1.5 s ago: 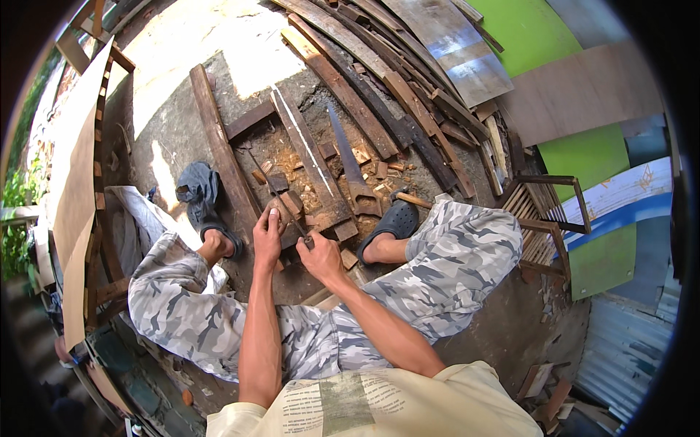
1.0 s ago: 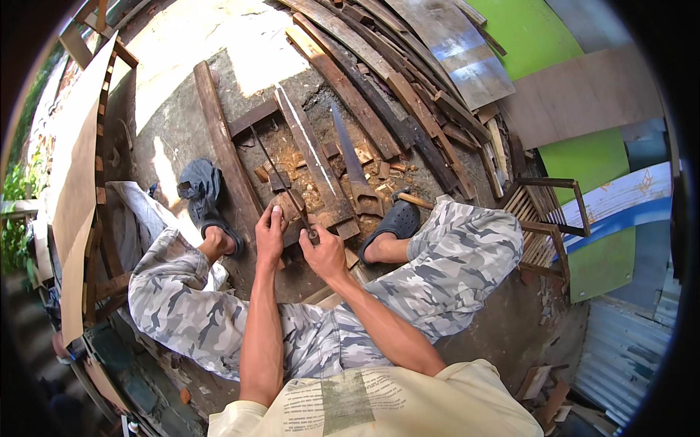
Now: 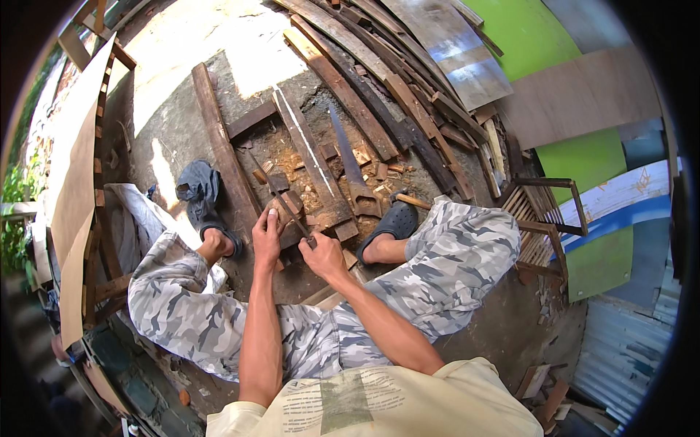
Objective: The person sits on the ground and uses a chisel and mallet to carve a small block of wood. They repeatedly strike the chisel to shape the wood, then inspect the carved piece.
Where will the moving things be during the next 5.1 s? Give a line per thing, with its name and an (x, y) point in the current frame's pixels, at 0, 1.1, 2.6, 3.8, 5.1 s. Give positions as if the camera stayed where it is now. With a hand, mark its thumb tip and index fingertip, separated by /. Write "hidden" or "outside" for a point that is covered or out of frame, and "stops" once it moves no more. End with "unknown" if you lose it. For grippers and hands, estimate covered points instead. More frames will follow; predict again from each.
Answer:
long metal file with dark handle: (281, 200) (280, 197) (312, 202) (285, 207) (277, 184)
left hand: (273, 209)/(273, 204) (272, 211)/(274, 205) (298, 217)/(286, 205) (265, 209)/(277, 216) (264, 212)/(275, 222)
right hand: (301, 237)/(310, 239) (302, 237)/(309, 235) (313, 227)/(321, 228) (301, 243)/(310, 245) (296, 235)/(303, 236)

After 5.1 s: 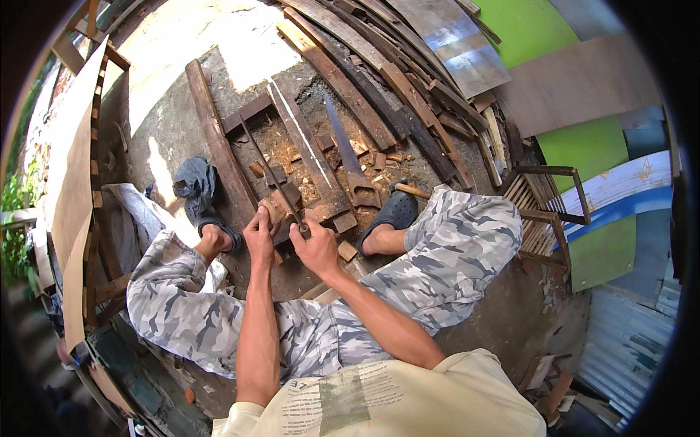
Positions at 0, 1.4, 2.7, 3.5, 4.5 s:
long metal file with dark handle: (272, 177) (268, 202) (272, 182) (267, 203) (268, 179)
right hand: (292, 229)/(301, 230) (291, 236)/(298, 238) (290, 232)/(298, 236) (289, 241)/(299, 244) (289, 232)/(297, 236)

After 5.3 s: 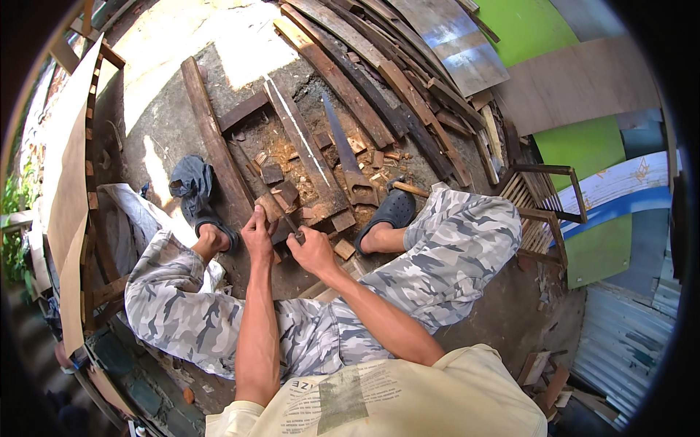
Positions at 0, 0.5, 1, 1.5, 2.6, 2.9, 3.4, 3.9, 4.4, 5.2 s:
long metal file with dark handle: (272, 198) (268, 203) (271, 184) (278, 173) (284, 181) (272, 191) (275, 187) (271, 176) (270, 186) (268, 206)

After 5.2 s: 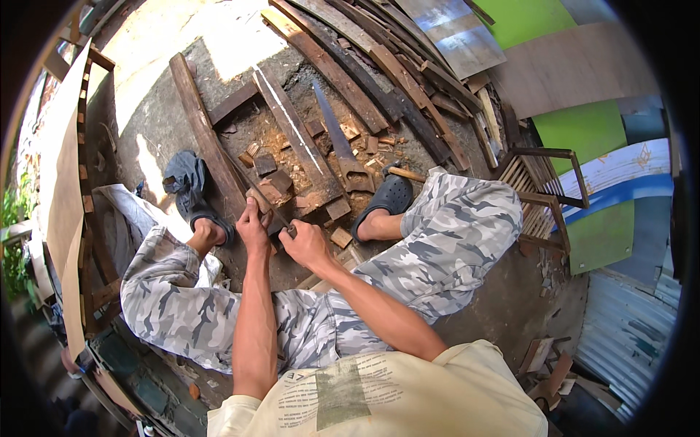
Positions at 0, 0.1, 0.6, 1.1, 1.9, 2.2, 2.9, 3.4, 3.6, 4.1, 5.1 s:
long metal file with dark handle: (260, 194) (254, 185) (254, 165) (256, 186) (264, 192) (260, 172) (258, 164) (267, 191) (255, 165) (256, 174) (246, 177)

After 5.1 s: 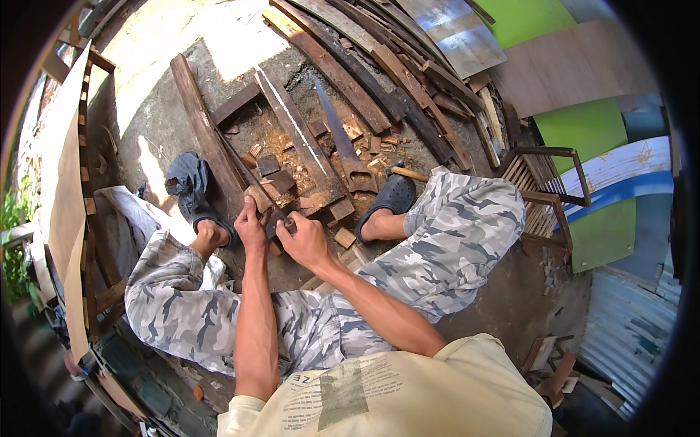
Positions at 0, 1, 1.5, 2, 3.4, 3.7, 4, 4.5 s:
long metal file with dark handle: (252, 180) (262, 192) (257, 184) (255, 168) (256, 165) (259, 194) (259, 195) (252, 178)

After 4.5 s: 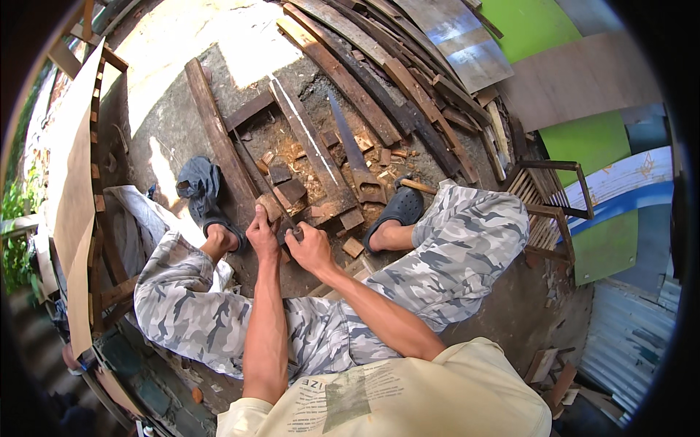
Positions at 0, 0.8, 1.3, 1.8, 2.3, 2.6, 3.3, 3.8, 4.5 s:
long metal file with dark handle: (266, 185) (273, 184) (274, 172) (270, 190) (265, 200) (268, 196) (273, 182) (282, 202) (283, 205)
right hand: (287, 231)/(296, 233) (294, 231)/(305, 234) (296, 226)/(304, 229) (294, 236)/(303, 239) (292, 242)/(300, 242) (294, 235)/(301, 235) (291, 235)/(299, 235) (301, 235)/(310, 237) (302, 241)/(309, 241)

